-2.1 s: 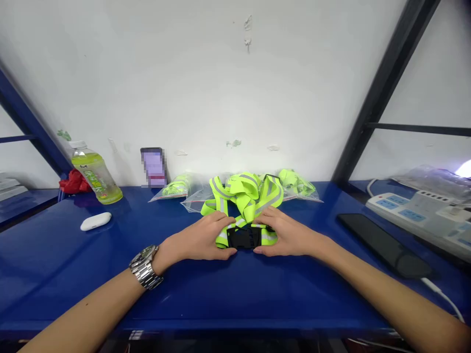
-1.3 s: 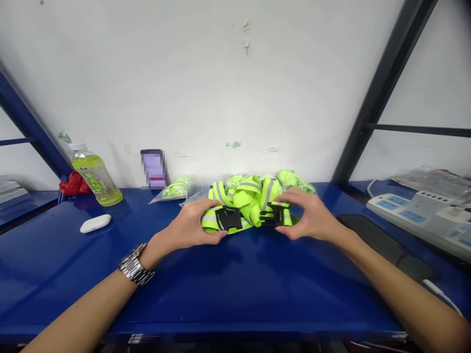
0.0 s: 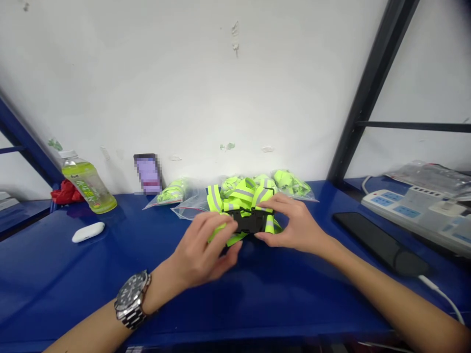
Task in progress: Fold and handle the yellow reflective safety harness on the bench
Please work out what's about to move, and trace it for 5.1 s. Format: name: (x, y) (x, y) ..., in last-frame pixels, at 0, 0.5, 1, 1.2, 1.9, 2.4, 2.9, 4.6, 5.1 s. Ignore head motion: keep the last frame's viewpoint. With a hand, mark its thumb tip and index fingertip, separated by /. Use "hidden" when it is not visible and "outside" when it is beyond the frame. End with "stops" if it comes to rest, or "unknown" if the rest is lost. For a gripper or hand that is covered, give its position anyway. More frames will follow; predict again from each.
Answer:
yellow reflective safety harness: (243, 207) (243, 207) (241, 199) (240, 198) (239, 197) (238, 199) (247, 205) (241, 228) (243, 228)
left hand: (236, 247)/(245, 230) (232, 206)/(245, 207) (243, 178)/(237, 182) (233, 180)/(229, 183) (226, 177)/(227, 179) (250, 191)/(256, 188) (233, 175)/(232, 182) (248, 267)/(248, 241) (251, 273)/(238, 254)
right hand: (257, 235)/(257, 209) (259, 231)/(257, 210) (237, 250)/(231, 239) (243, 218)/(226, 213) (268, 172)/(268, 176) (257, 177)/(255, 179) (259, 180)/(259, 180) (251, 271)/(250, 260) (241, 262)/(252, 274)

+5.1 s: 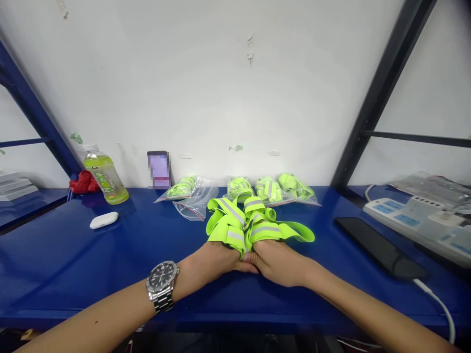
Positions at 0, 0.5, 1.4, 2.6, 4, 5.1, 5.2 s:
yellow reflective safety harness: (249, 224) (248, 220) (248, 219) (243, 221) (246, 219) (244, 213) (244, 213)
left hand: (255, 265)/(243, 248) (247, 260)/(245, 255) (244, 252)/(243, 255) (235, 233)/(227, 244) (227, 232)/(232, 237) (246, 242)/(241, 228) (244, 241)/(241, 229)
right hand: (247, 254)/(256, 266) (238, 242)/(252, 260) (250, 249)/(254, 258) (247, 229)/(250, 243) (250, 229)/(249, 235) (252, 237)/(244, 221) (253, 236)/(245, 222)

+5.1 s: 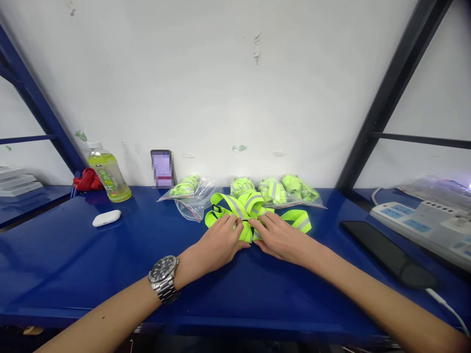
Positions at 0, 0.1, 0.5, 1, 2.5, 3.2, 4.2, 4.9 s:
yellow reflective safety harness: (248, 214) (248, 214) (247, 213) (248, 223) (254, 227) (257, 226) (250, 230) (246, 220)
left hand: (250, 244)/(244, 229) (248, 242)/(244, 231) (249, 240)/(243, 235) (241, 223)/(240, 229) (244, 212)/(242, 210) (250, 243)/(235, 226) (237, 240)/(234, 226) (233, 233)/(240, 209)
right hand: (256, 239)/(247, 223) (257, 238)/(249, 223) (263, 236)/(252, 215) (252, 222)/(254, 221) (250, 208)/(269, 217) (254, 202)/(273, 216) (259, 243)/(255, 216) (257, 226)/(258, 202)

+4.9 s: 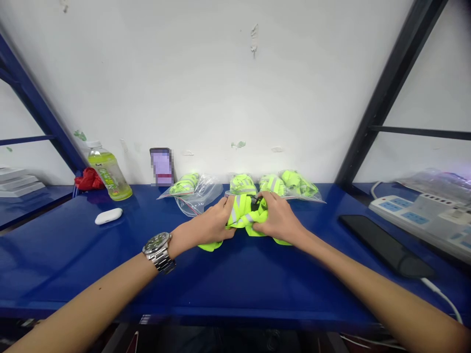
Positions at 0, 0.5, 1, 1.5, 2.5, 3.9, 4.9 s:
yellow reflective safety harness: (245, 216) (250, 208) (255, 221) (246, 197) (262, 190) (269, 220) (271, 94)
left hand: (232, 228)/(239, 205) (243, 200)/(244, 183) (267, 191)/(261, 179) (257, 175)/(250, 157) (251, 177)/(241, 176) (244, 161)/(250, 160) (286, 9)/outside

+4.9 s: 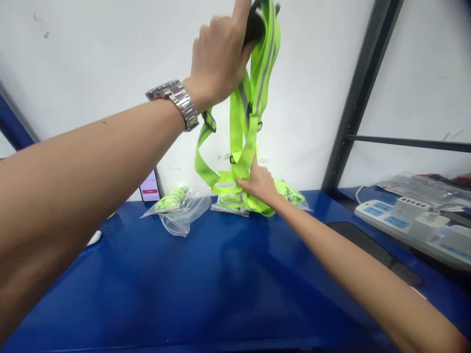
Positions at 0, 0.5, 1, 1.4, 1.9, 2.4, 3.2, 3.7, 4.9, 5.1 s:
yellow reflective safety harness: (247, 113) (250, 110) (239, 210) (234, 211) (241, 212) (237, 208) (239, 207) (239, 207) stops
left hand: (248, 42)/outside (249, 17)/(248, 32) (240, 235)/(250, 241) (241, 257)/(246, 252) (227, 250)/(234, 233) (241, 256)/(244, 263) (221, 221)/(223, 222) (243, 225)/(245, 218) (241, 206)/(246, 210) (238, 203)/(237, 208)

